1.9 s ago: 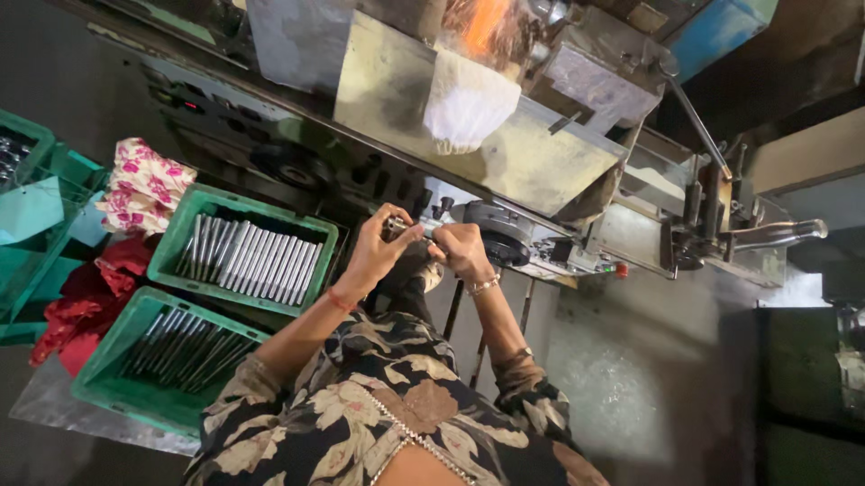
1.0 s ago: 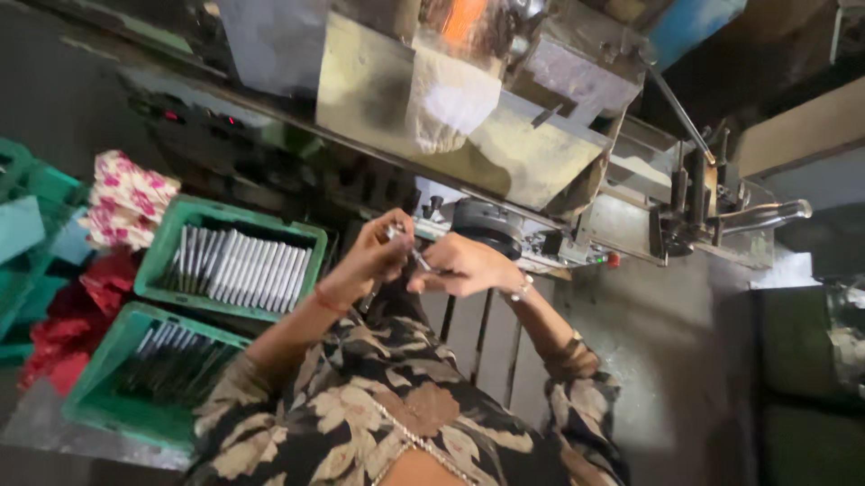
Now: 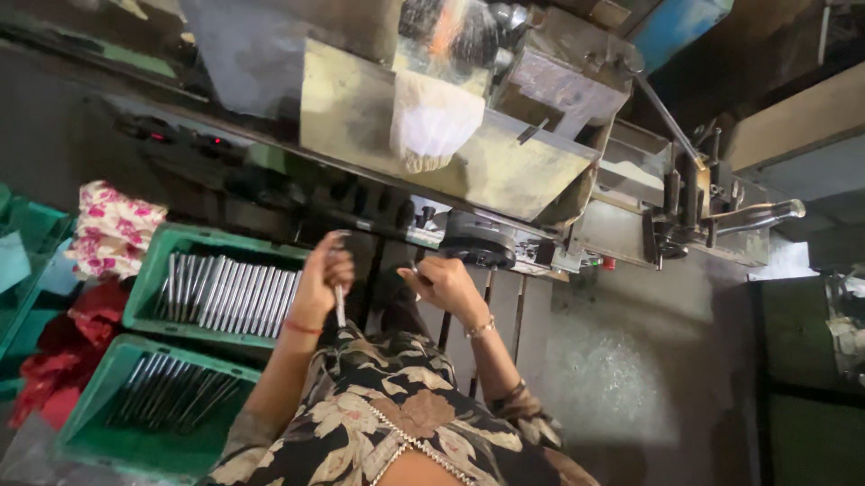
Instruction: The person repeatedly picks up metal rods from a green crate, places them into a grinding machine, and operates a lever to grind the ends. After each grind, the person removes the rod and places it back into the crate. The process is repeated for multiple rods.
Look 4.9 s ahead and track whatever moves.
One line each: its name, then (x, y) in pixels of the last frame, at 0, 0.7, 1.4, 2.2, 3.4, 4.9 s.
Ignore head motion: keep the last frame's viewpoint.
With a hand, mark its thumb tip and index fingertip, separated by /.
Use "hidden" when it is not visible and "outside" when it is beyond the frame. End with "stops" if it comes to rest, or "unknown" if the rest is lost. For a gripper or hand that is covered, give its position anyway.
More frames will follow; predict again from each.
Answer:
steel rod: (338, 286) (378, 150) (446, 60) (448, 54) (442, 28) outside
steel rod: hidden hidden hidden (439, 18) (446, 29) (324, 138)
metal ring clamp with screw: (339, 244) (382, 106) hidden hidden (411, 16) outside
metal ring clamp with screw: hidden hidden hidden (414, 4) (425, 12) (328, 130)
long steel lever: (668, 117) (668, 117) (651, 133) (650, 135) (657, 124) (662, 118)
left hand: (333, 234)/(329, 251) (390, 105)/(387, 106) (447, 6)/(434, 8) (447, 2)/outside (450, 7)/outside (353, 126)/(340, 144)
right hand: (402, 274)/(432, 283) (629, 151)/(629, 165) (687, 163)/(677, 182) (691, 173)/(678, 195) (701, 165)/(690, 183) (535, 257)/(528, 265)

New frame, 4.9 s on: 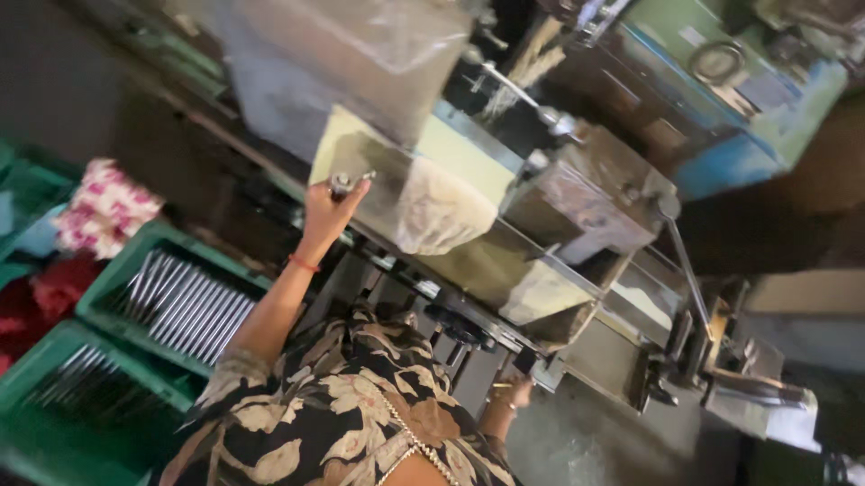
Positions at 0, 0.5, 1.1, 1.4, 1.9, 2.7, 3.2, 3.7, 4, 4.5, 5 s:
steel rod: (337, 189) (234, 247) (198, 303) (183, 295) (219, 285) (145, 293) stops
steel rod: hidden hidden hidden hidden hidden hidden (142, 378) (305, 302) (318, 322) (305, 334) (329, 329)
metal ring clamp with screw: (342, 182) (238, 238) (209, 294) (190, 287) (242, 233) (363, 302) (361, 304) (326, 285) (337, 301) (328, 295) (340, 317)
small metal wrench: hidden (300, 260) hidden hidden hidden hidden hidden hidden hidden (371, 305) (378, 333)
left hand: (368, 186)/(350, 198) (267, 226)/(252, 249) (233, 274)/(208, 295) (209, 259)/(204, 288) (229, 280)/(225, 282) (174, 395)/(175, 377) (153, 359)/(145, 358) (316, 299)/(320, 274) (344, 315)/(339, 293) (352, 304)/(343, 301) (367, 328)/(358, 322)
right hand: (521, 354)/(511, 360) (317, 256)/(309, 267) (250, 264)/(242, 274) (227, 272)/(221, 269) (280, 244)/(277, 235) (387, 318)/(386, 311) (380, 317)/(379, 310) (356, 303)/(352, 293) (381, 316)/(369, 310) (378, 311)/(373, 318) (371, 344)/(378, 329)

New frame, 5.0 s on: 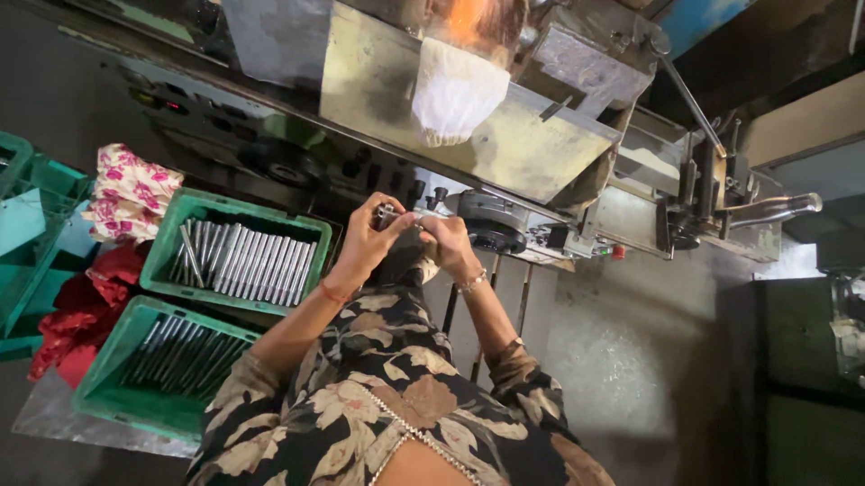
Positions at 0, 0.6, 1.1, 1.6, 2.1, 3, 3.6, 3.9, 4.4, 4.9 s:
steel rod: (378, 227) (386, 235) (390, 232) (367, 270) (293, 262) (472, 30) (466, 37) (465, 38) (466, 37) (470, 24)
metal ring clamp with screw: (385, 213) (410, 198) (405, 206) (379, 229) (272, 240) hidden hidden hidden hidden hidden
small metal wrench: (422, 225) (441, 240) (445, 233) (416, 249) (465, 239) hidden hidden hidden hidden hidden
long steel lever: (693, 104) (693, 104) (693, 104) (693, 104) (693, 104) (674, 111) (671, 118) stops
left hand: (413, 217)/(402, 215) (426, 208)/(421, 209) (425, 208)/(418, 212) (390, 229)/(385, 232) (268, 213)/(270, 235) outside outside outside outside outside
right hand: (418, 234)/(420, 224) (425, 246)/(417, 253) (438, 237)/(428, 254) (407, 249)/(419, 254) (453, 230)/(461, 245) (707, 133)/(710, 154) (716, 147)/(703, 166) (716, 147)/(703, 167) (716, 147)/(703, 166) (704, 158)/(692, 178)

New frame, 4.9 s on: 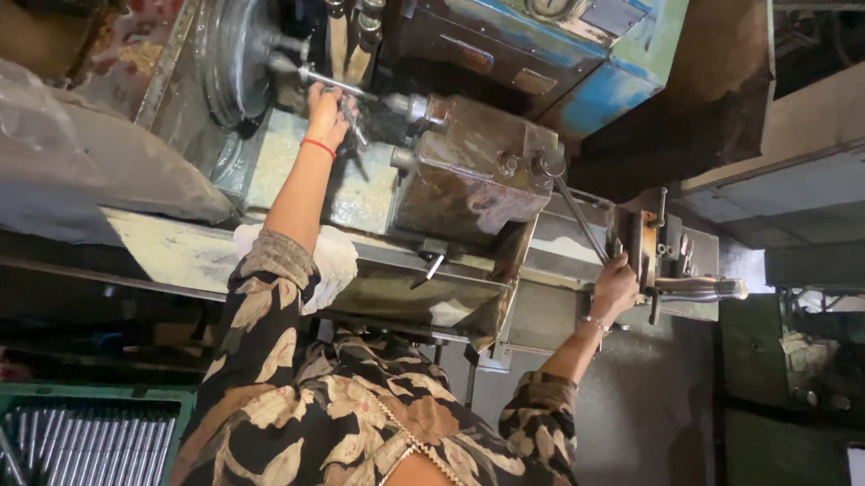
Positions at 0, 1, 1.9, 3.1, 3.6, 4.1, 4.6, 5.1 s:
steel rod: (338, 84) (348, 93) (328, 90) (113, 368) (74, 422) (67, 454) (118, 412) (25, 446)
steel rod: (351, 121) (345, 99) (340, 85) (332, 83) hidden hidden hidden hidden
metal ring clamp with screw: (305, 72) (324, 73) (292, 82) (133, 331) (62, 422) (54, 458) (64, 410) (216, 367)
small metal wrench: hidden hidden hidden hidden (110, 403) (94, 415) hidden hidden
long steel lever: (582, 221) (588, 215) (583, 218) (600, 217) stops
left hand: (343, 75)/(331, 60) (355, 69)/(334, 60) (331, 60)/(303, 53) (160, 323)/(121, 332) (87, 389)/(91, 424) (66, 419)/(78, 452) (124, 412)/(140, 413) (28, 481)/(23, 476)
right hand: (625, 250)/(617, 265) (638, 239)/(631, 249) (625, 249)/(621, 260) (384, 326)/(380, 325) (119, 386)/(130, 404) (98, 414)/(99, 411) (106, 393)/(107, 384) (254, 371)/(252, 364)

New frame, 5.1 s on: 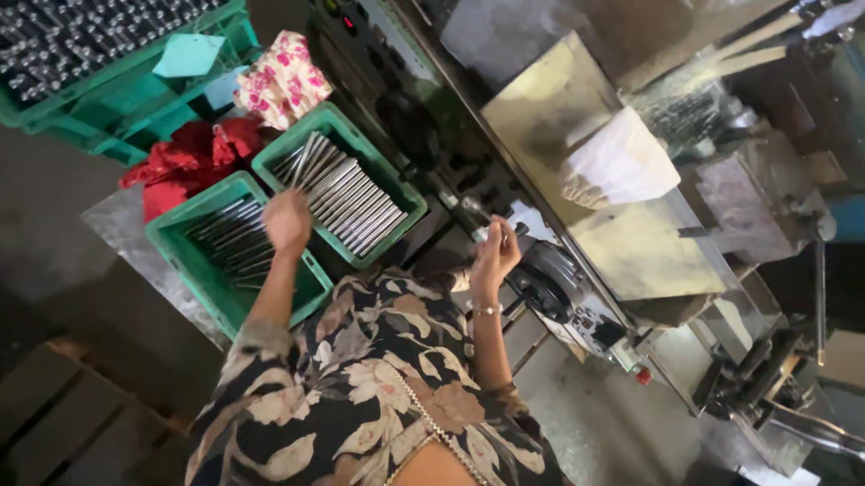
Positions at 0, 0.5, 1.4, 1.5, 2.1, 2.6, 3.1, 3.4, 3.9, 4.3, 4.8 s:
steel rod: hidden hidden (442, 226) (456, 226) (472, 229) (472, 245) (478, 256) (480, 258) (467, 262) (433, 266) (365, 238)
metal ring clamp with screw: (470, 205) (485, 257) (464, 218) (472, 217) (481, 224) (481, 239) (490, 251) (498, 250) (484, 250) (459, 233) (359, 210)
small metal wrench: hidden hidden hidden hidden (503, 247) (503, 270) (508, 283) (507, 293) (498, 293) (501, 291) (505, 305)
left hand: (302, 189)/(299, 184) (292, 280)/(293, 264) (454, 233)/(461, 205) (470, 233)/(478, 211) (499, 243)/(492, 229) (501, 257)/(492, 247) (505, 268)/(497, 262) (506, 266)/(499, 264) (499, 265)/(490, 263) (460, 225)/(448, 232) (365, 187)/(357, 206)
right hand: (496, 226)/(492, 221) (503, 273)/(500, 268) (491, 244)/(489, 235) (495, 247)/(495, 239) (518, 247)/(499, 261) (490, 276)/(508, 275) (499, 290)/(510, 281) (491, 307)/(485, 308) (488, 300)/(481, 308) (490, 281)/(497, 295) (498, 294)/(498, 306)

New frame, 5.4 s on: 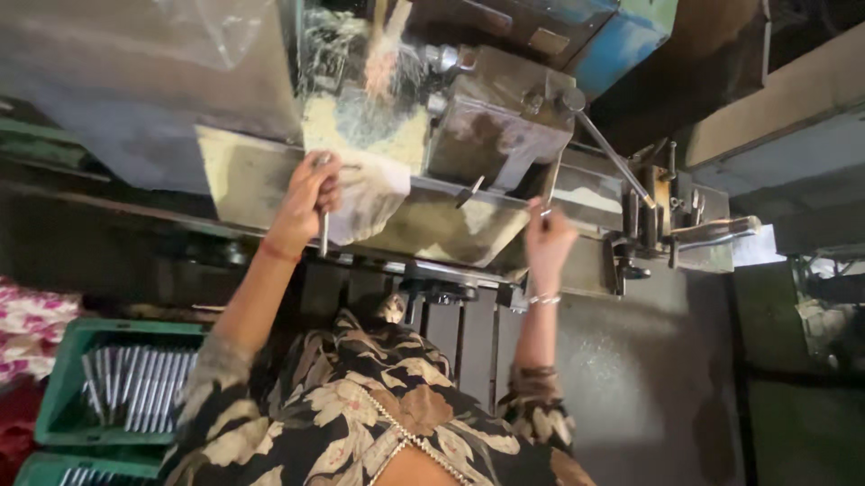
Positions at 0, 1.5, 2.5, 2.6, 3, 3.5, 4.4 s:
steel rod: hidden hidden (377, 61) (384, 63) (403, 49) (374, 53) (369, 51)
steel rod: (324, 212) (381, 93) (386, 82) (390, 85) (393, 49) (369, 56) (377, 46)
metal ring clamp with screw: (323, 161) hidden hidden hidden (365, 24) (337, 42) (347, 35)
metal ring clamp with screw: hidden hidden (349, 37) (357, 41) (380, 21) (348, 36) (336, 43)
left hand: (335, 164)/(330, 164) (378, 32)/(374, 39) (384, 40)/(373, 33) (391, 36)/(381, 33) (403, 23)/(385, 13) (376, 27)/(347, 21) (371, 15)/(339, 17)
right hand: (537, 203)/(537, 213) (647, 179)/(639, 200) (642, 182)/(637, 201) (646, 177)/(642, 198) (648, 175)/(644, 197) (648, 175)/(642, 194) (641, 186)/(638, 199)

